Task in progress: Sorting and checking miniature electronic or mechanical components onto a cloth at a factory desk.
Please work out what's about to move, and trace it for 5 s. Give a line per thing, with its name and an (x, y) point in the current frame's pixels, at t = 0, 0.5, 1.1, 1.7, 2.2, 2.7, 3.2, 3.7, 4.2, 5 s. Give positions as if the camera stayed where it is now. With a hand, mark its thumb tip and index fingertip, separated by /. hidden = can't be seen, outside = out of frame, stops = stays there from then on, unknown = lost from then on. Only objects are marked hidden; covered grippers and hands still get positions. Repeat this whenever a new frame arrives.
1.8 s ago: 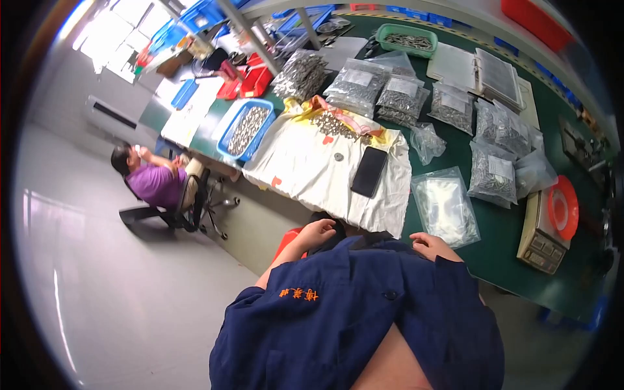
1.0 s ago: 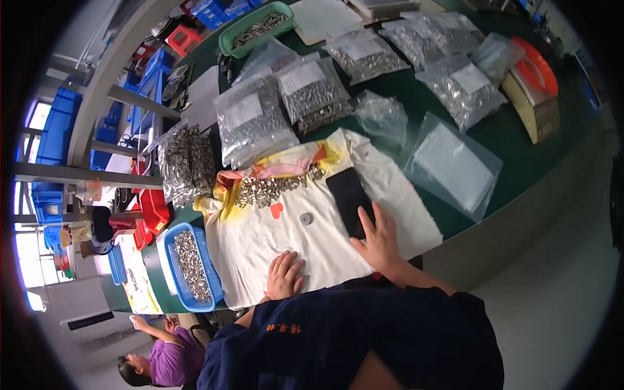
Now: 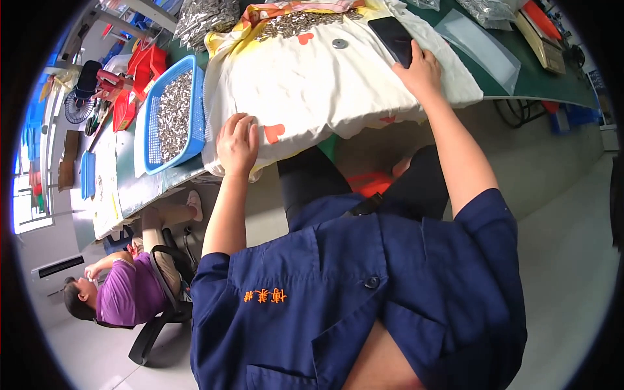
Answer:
black smartphone: (394, 41) (392, 41) (393, 41) (394, 43) (410, 48) (408, 44) (398, 45) (396, 46) (411, 48) (405, 42)
left hand: (254, 127)/(251, 119) (249, 128)/(248, 119) (248, 129)/(249, 120) (256, 131)/(255, 123) (265, 132)/(263, 121) (265, 130)/(263, 122) (260, 130)/(259, 121) (259, 132)/(258, 122) (261, 120)/(256, 106) (266, 21)/(272, 6)
right hand: (397, 63)/(416, 41) (395, 64)/(413, 42) (395, 65)/(412, 42) (400, 68)/(414, 45) (418, 72)/(428, 49) (415, 69)/(425, 46) (404, 68)/(417, 46) (400, 69)/(416, 46) (417, 71)/(430, 46) (369, 13)/(354, 0)

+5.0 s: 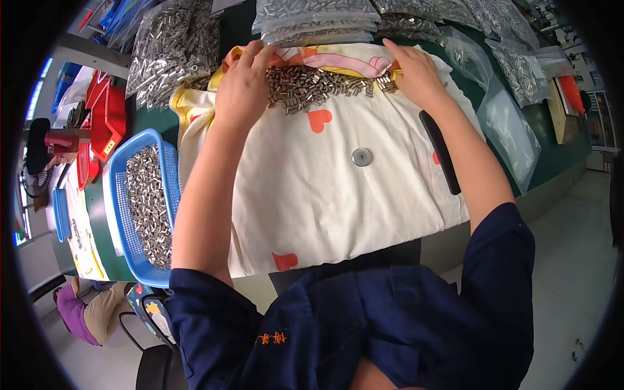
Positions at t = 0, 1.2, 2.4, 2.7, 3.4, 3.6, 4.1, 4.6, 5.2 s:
round metal ring gauge: (362, 156) (362, 156) (368, 161) (347, 154) (292, 138) (295, 138) (299, 142) (305, 152) (302, 147)
white and yellow patterned cloth: (331, 161) (318, 176) stops
left hand: (261, 71)/(272, 46) (277, 117)/(262, 90) (363, 167)/(368, 149) (358, 163)/(360, 150) (295, 145)/(299, 123) (300, 146)/(303, 121) (305, 151)/(306, 126) (309, 155)/(316, 132) (304, 150)/(309, 128)
right hand: (401, 68)/(386, 45) (384, 96)/(391, 58) (398, 122)/(391, 110) (371, 127)/(364, 119) (336, 132)/(336, 126) (317, 136)/(318, 132) (317, 137)/(314, 133) (317, 143)/(315, 139) (335, 118)/(334, 114)

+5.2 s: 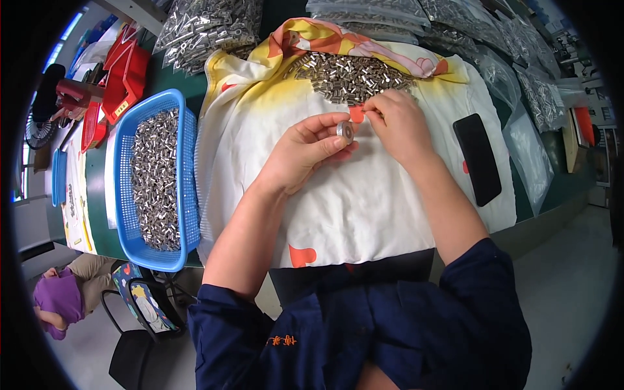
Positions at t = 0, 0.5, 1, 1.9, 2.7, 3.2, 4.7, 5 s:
round metal ring gauge: (344, 131) (339, 125) (340, 125) (354, 148) (341, 132) (341, 128) (362, 157) (364, 162)
small metal sleeve: hidden (356, 119) (346, 127) (344, 150) (361, 178) stops
left hand: (341, 138)/(347, 116) (338, 132)/(342, 111) (339, 136)/(343, 112) (357, 155)/(360, 136) (344, 140)/(347, 119) (343, 136)/(344, 115) (360, 162)/(367, 143) (365, 172)/(374, 155)
right hand: (370, 113)/(370, 109) (369, 117)/(370, 113) (353, 130)/(351, 124) (365, 112)/(363, 109) (365, 121)/(362, 117) (364, 126)/(368, 117) (366, 105)/(361, 99) (364, 108)/(362, 105)

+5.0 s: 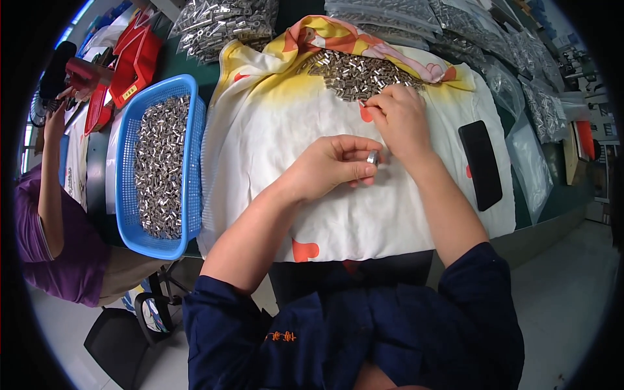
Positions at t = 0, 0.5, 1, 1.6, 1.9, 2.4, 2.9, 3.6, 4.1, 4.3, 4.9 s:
round metal ring gauge: (372, 159) (369, 131) (360, 127) (358, 124) (357, 125) (347, 136) (359, 144) (349, 126) stops
small metal sleeve: (363, 103) hidden hidden (362, 125) (359, 126) (356, 156) (353, 186) stops
left hand: (372, 169)/(381, 153) (368, 139)/(371, 120) (362, 136)/(367, 117) (360, 134)/(363, 111) (359, 136)/(362, 113) (348, 144)/(354, 126) (360, 156)/(365, 136) (353, 136)/(357, 117) stops
right hand: (373, 108)/(370, 105) (389, 110)/(386, 104) (379, 128)/(378, 123) (372, 128)/(370, 125) (370, 129)/(368, 125) (367, 117)/(366, 113) (364, 113)/(363, 109) (365, 115)/(361, 113) (370, 119)/(366, 118) (368, 124)/(367, 119) (363, 130)/(361, 119)

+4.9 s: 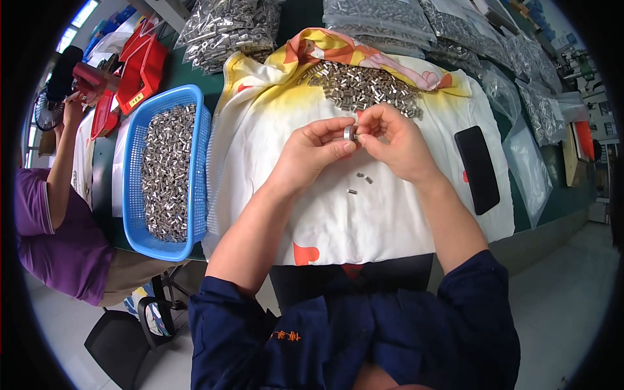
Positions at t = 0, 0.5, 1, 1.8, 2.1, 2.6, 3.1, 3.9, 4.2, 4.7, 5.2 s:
round metal ring gauge: (349, 134) (351, 140) (363, 153) (354, 127) (357, 131) (349, 131) (360, 148) (348, 131) (356, 130) (360, 136) (353, 142)
small metal sleeve: (356, 136) (357, 141) (356, 179) (356, 179) (356, 179) (356, 179) (356, 179) (356, 179) (356, 179) (356, 179) hidden
small metal sleeve: hidden hidden hidden hidden (362, 134) (353, 133) (363, 178) (363, 178) hidden hidden hidden
small metal sleeve: hidden hidden hidden hidden hidden hidden hidden (354, 130) (358, 131) (363, 133) (365, 149)
left hand: (349, 144)/(353, 123) (352, 149)/(357, 129) (364, 165)/(367, 143) (357, 138)/(357, 118) (360, 142)/(362, 120) (351, 142)/(353, 120) (362, 157)/(364, 139) (349, 138)/(352, 120) (357, 141)/(354, 122) (362, 147)/(366, 128) (351, 152)/(355, 134)
right hand: (362, 138)/(360, 127) (363, 142)/(361, 133) (367, 114)/(367, 110) (371, 128)/(373, 124) (368, 138)/(370, 137) (368, 135)/(368, 130) (367, 115)/(365, 108) (362, 135)/(361, 128) (367, 137)/(366, 131) (369, 137)/(365, 132) (370, 114)/(365, 108)

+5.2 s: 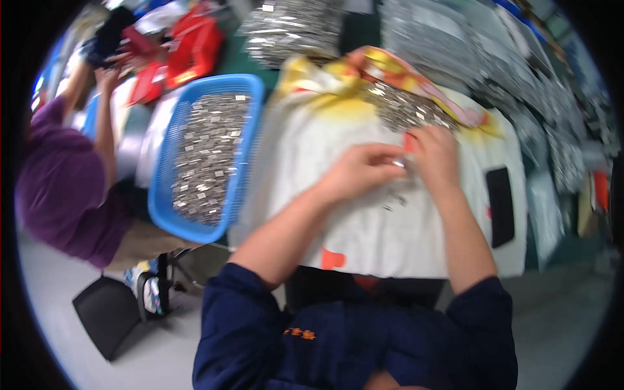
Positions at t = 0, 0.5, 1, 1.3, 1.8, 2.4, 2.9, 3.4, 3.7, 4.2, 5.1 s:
round metal ring gauge: (401, 163) (411, 180) (405, 164) (392, 145) (397, 153) (406, 171) (398, 154) (397, 157) (402, 171) (406, 170) (402, 147)
small metal sleeve: (411, 171) (410, 186) (408, 201) stops
small metal sleeve: hidden hidden hidden (412, 151) (401, 155) (397, 172) (385, 202) (385, 202) (385, 202) (385, 202) hidden
small metal sleeve: hidden hidden hidden hidden hidden hidden (404, 158) (403, 160) (393, 171) hidden hidden
small metal sleeve: hidden hidden hidden hidden hidden hidden hidden hidden hidden (403, 141) (410, 152)
left hand: (398, 172)/(403, 156) (409, 189)/(419, 173) (405, 174)/(411, 157) (394, 153)/(396, 136) (398, 166)/(400, 146) (405, 183)/(411, 165) (399, 164)/(401, 146) (400, 169)/(401, 150) (405, 183)/(408, 165) (407, 182)/(412, 165) (404, 159)/(406, 139)
right hand: (418, 140)/(415, 134) (416, 141)/(416, 136) (417, 144)/(415, 144) (413, 158)/(414, 152) (410, 160)/(408, 156) (414, 140)/(414, 138) (412, 162)/(412, 157) (410, 166)/(411, 160) (420, 153)/(420, 151) (412, 146)/(414, 146) (415, 157)/(414, 151)

